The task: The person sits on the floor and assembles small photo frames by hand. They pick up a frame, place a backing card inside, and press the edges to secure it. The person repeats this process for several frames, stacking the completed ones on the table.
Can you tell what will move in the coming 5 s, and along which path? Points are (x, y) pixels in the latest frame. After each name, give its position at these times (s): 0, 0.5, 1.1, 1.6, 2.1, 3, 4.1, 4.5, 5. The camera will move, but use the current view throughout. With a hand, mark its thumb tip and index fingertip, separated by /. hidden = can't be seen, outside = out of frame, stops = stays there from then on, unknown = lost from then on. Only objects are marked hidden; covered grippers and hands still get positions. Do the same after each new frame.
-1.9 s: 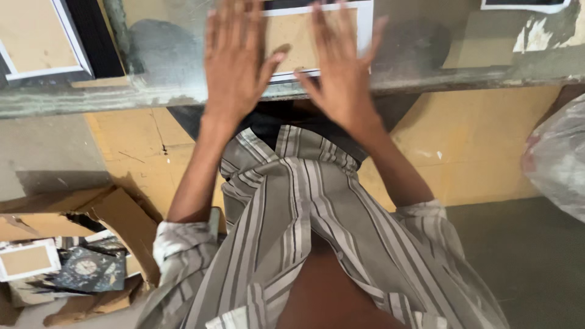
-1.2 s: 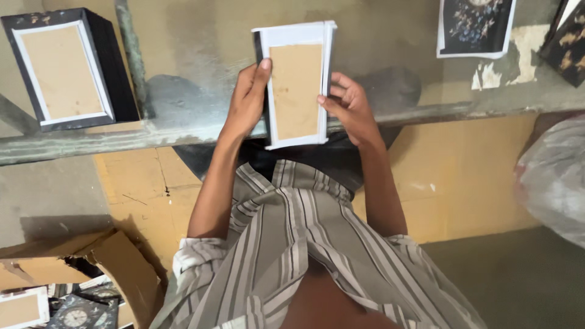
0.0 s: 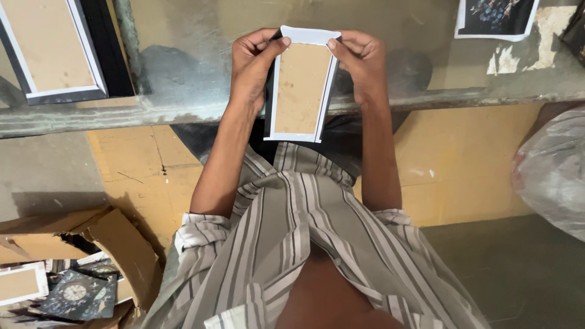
board wrapped in floral clock print paper: (302, 87) (303, 87) (299, 98) (297, 93) (293, 93) (283, 89) (314, 62) (312, 66) (312, 87)
left hand: (288, 40)/(292, 35) (283, 52)/(288, 39) (281, 81)/(282, 49) (273, 49)/(274, 42) (308, 54)/(306, 47) (303, 50)/(289, 45) (271, 45)/(296, 38) (271, 33)/(288, 45) (285, 39)/(291, 44)
right hand: (330, 42)/(328, 37) (331, 48)/(327, 30) (308, 69)/(310, 43) (298, 95)/(292, 56) (292, 92)/(314, 54) (279, 126)/(321, 53) (379, 30)/(359, 37) (368, 30)/(359, 35) (351, 37)/(353, 32)

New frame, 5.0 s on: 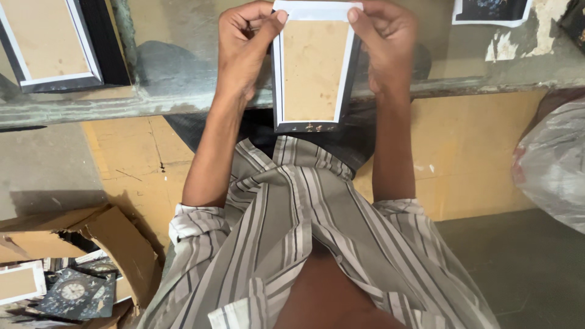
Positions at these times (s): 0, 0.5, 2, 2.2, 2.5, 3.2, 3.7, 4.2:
board wrapped in floral clock print paper: (313, 68) (297, 68) (282, 72) (284, 79) (278, 81) (270, 98) (72, 81) outside
left hand: (285, 15)/(292, 20) (268, 25)/(273, 17) unknown
right hand: (353, 14)/(355, 9) (325, 29)/(327, 17) (293, 82)/(288, 53) (294, 81)/(301, 55) (286, 84)/(331, 32) (275, 113)/(322, 45) (302, 78)/(345, 45) (309, 72)/(342, 38)

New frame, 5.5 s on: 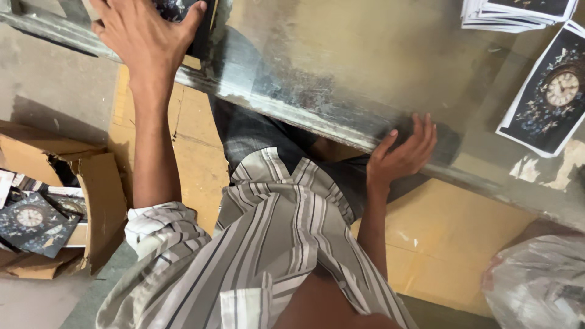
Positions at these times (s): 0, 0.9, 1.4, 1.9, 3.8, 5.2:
board wrapped in floral clock print paper: (174, 9) (227, 35) (261, 52) stops
board wrapped in floral clock print paper: (553, 93) hidden hidden (549, 136) (401, 162) (381, 119)
left hand: (199, 9)/outside (259, 58)/(251, 62) (309, 91)/(301, 93) (482, 126)/(512, 114) (342, 140)/(355, 134) (341, 92)/(346, 88)

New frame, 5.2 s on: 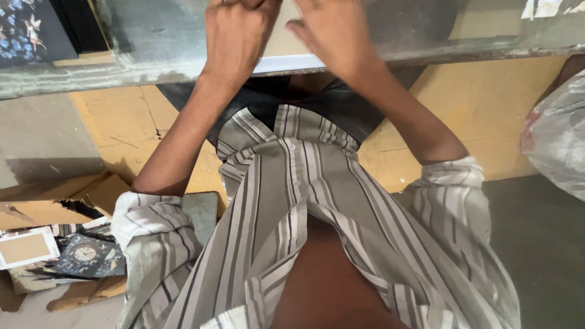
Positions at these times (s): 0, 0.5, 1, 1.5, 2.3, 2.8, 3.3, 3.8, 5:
board wrapped in floral clock print paper: (288, 32) (299, 21) (303, 19) (287, 15) (298, 26) (292, 36) (306, 51) (321, 27) (312, 14)
left hand: (262, 12)/(265, 4) (259, 6)/(262, 2) (261, 2)/outside (255, 31)/outside outside (213, 28)/outside (270, 64)/(298, 37) (275, 16)/outside (288, 15)/outside

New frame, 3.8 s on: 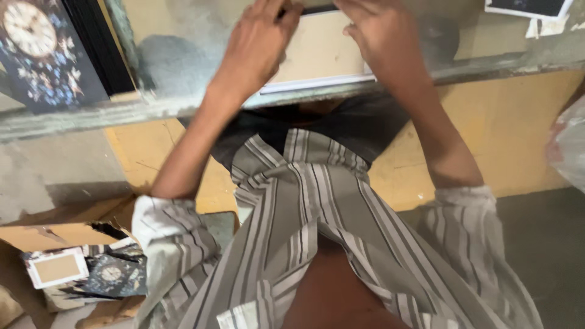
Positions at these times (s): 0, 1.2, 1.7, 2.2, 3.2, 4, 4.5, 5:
board wrapped in floral clock print paper: (318, 49) (309, 38) (312, 38) (298, 45) (311, 63) (305, 67) (304, 65) (295, 63)
left hand: (274, 42)/(296, 4) (287, 41)/(293, 26) (321, 67)/(278, 4) (279, 26)/(256, 4) (280, 30)/(290, 46) (268, 14)/(286, 37) (278, 22)/(289, 21) (262, 12)/outside
right hand: (345, 32)/(341, 5) (314, 54)/outside (317, 62)/outside (283, 93)/(327, 14) (359, 10)/(340, 21) (336, 22)/(334, 22) (337, 17)/(334, 14) (324, 15)/(322, 5)

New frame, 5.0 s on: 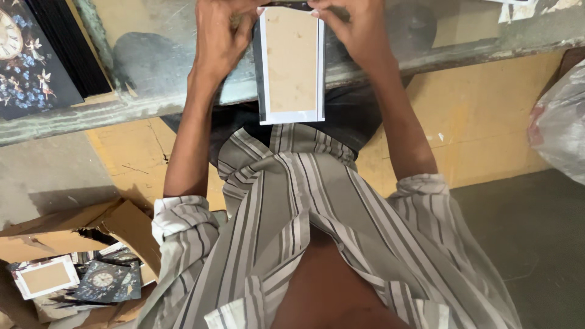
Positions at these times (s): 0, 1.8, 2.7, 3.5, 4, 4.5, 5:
board wrapped in floral clock print paper: (291, 62) (279, 65) (289, 67) (321, 17) (319, 31) (311, 49) (279, 47)
right hand: (317, 14)/(315, 4) (296, 63)/(348, 2) (284, 102)/(337, 24) (365, 0)/(361, 8) outside/(374, 20) (362, 7)/(361, 3) (316, 9)/outside

